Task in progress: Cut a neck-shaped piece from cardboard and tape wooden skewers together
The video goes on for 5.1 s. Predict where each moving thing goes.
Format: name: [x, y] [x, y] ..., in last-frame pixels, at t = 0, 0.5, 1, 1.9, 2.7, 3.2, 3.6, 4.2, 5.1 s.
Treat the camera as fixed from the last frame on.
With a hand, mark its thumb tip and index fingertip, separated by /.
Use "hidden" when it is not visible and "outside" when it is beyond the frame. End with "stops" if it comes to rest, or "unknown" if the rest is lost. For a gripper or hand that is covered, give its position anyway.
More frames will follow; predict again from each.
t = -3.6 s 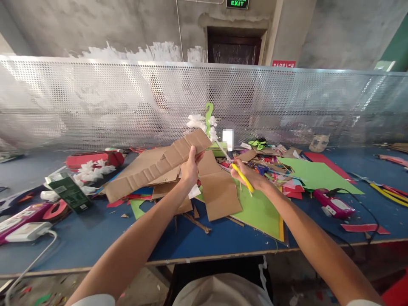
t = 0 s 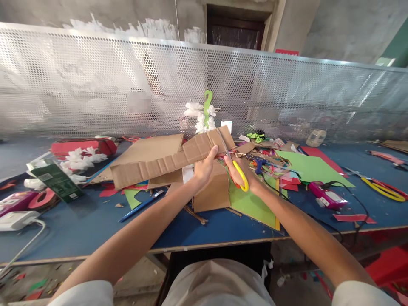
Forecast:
long brown cardboard strip: [173, 162] [172, 160] [171, 159] [191, 144] [213, 172] [223, 186] [219, 154] [212, 134] [170, 129]
scissors with yellow and red handles: [233, 165] [233, 164] [234, 159] [247, 152] [260, 148] [262, 147] [249, 152] [238, 156] [234, 165]
right hand: [224, 155]/[223, 165] [225, 154]/[224, 166] [228, 151]/[226, 162] [233, 154]/[237, 147] [249, 144]/[254, 144] [249, 143]/[257, 143] [239, 149]/[242, 147] [227, 164]/[229, 157] [224, 164]/[228, 168]

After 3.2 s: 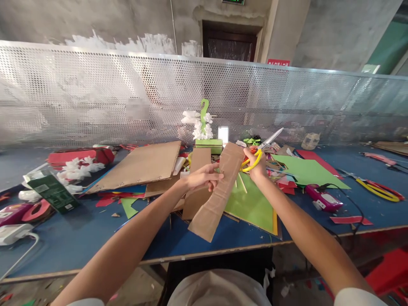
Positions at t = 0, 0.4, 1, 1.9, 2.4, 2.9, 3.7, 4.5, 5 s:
long brown cardboard strip: [220, 192] [215, 160] [208, 141] [168, 138] [166, 145] [166, 148] [166, 146] [167, 140] [170, 133]
scissors with yellow and red handles: [258, 152] [245, 158] [234, 162] [231, 171] [229, 171] [229, 171] [230, 171] [232, 171] [234, 170]
left hand: [224, 176]/[227, 171] [215, 157]/[211, 156] [217, 165]/[217, 162] [205, 150]/[198, 154] [205, 148]/[195, 157] [206, 147]/[196, 156] [205, 147]/[197, 158] [207, 149]/[200, 159] [210, 151]/[204, 157]
right hand: [245, 149]/[252, 148] [235, 155]/[238, 153] [223, 170]/[226, 163] [221, 170]/[225, 174] [219, 167]/[227, 175] [219, 165]/[226, 174] [219, 166]/[225, 174] [221, 165]/[228, 175] [224, 168]/[231, 175]

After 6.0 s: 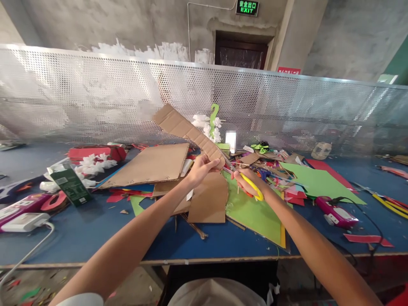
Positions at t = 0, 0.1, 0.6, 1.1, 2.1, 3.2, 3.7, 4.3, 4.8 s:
long brown cardboard strip: [190, 133] [190, 133] [191, 135] [197, 131] [200, 130] [200, 135] stops
left hand: [222, 160]/[216, 162] [222, 160]/[217, 162] [217, 156]/[217, 158] [220, 158]/[217, 163] [220, 158]/[217, 163] [214, 153]/[213, 156] [212, 152]/[212, 155] [214, 152]/[212, 158] [216, 153]/[214, 159]
right hand: [233, 171]/[239, 182] [233, 171]/[240, 183] [230, 174]/[237, 183] [229, 173]/[237, 183] [228, 173]/[234, 183] [226, 175]/[232, 185] stops

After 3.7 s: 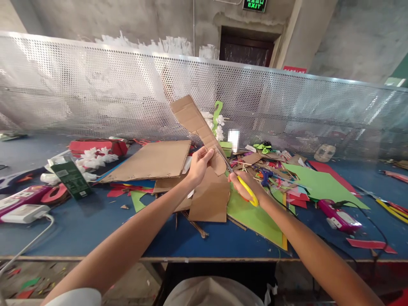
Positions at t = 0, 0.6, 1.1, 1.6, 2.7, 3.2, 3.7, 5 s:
long brown cardboard strip: [202, 130] [202, 131] [202, 132] [199, 136] [205, 139] [205, 138] [208, 141] [211, 146]
left hand: [215, 150]/[215, 153] [218, 150]/[215, 156] [219, 151]/[217, 157] [209, 144]/[207, 153] [218, 150]/[215, 157] [219, 149]/[216, 156] [221, 152]/[217, 161] [215, 148]/[215, 152]
right hand: [228, 171]/[232, 184] [229, 170]/[231, 184] [230, 169]/[233, 184] [227, 173]/[230, 174] [227, 173]/[232, 167] [226, 172]/[230, 168] unknown

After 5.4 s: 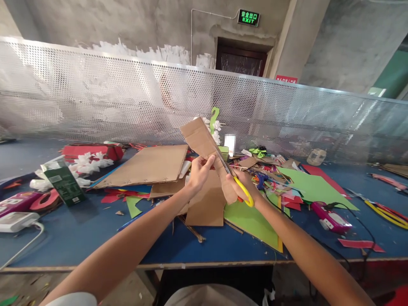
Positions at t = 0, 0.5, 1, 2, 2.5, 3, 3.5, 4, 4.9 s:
long brown cardboard strip: [212, 153] [213, 154] [217, 158] [218, 162] [219, 164] [224, 167] [223, 167] [214, 159] [218, 166]
left hand: [216, 155]/[217, 158] [218, 157]/[218, 160] [221, 159]/[221, 164] [212, 152]/[213, 152] [215, 154]/[216, 155] [219, 156]/[220, 155] [220, 157]/[219, 155] [210, 150]/[209, 152] [214, 154]/[213, 155]

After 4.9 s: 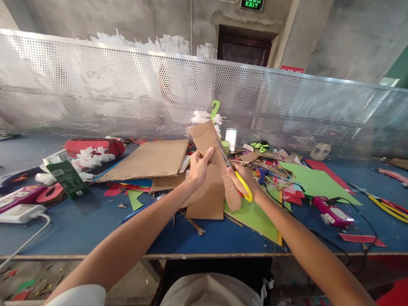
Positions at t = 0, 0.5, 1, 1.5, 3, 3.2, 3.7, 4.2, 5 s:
long brown cardboard strip: [218, 160] [218, 161] [218, 163] [219, 163] [197, 159] stops
scissors with yellow and red handles: [235, 173] [234, 174] [234, 174] [235, 174] [245, 171] [244, 171] [241, 171] stops
left hand: [213, 148]/[213, 149] [213, 149]/[212, 150] [214, 149]/[214, 150] [214, 150]/[214, 150] [206, 149]/[203, 141] stops
right hand: [225, 168]/[224, 171] [224, 169]/[223, 170] [224, 167]/[223, 171] [225, 167]/[224, 173] [238, 175]/[241, 176] unknown

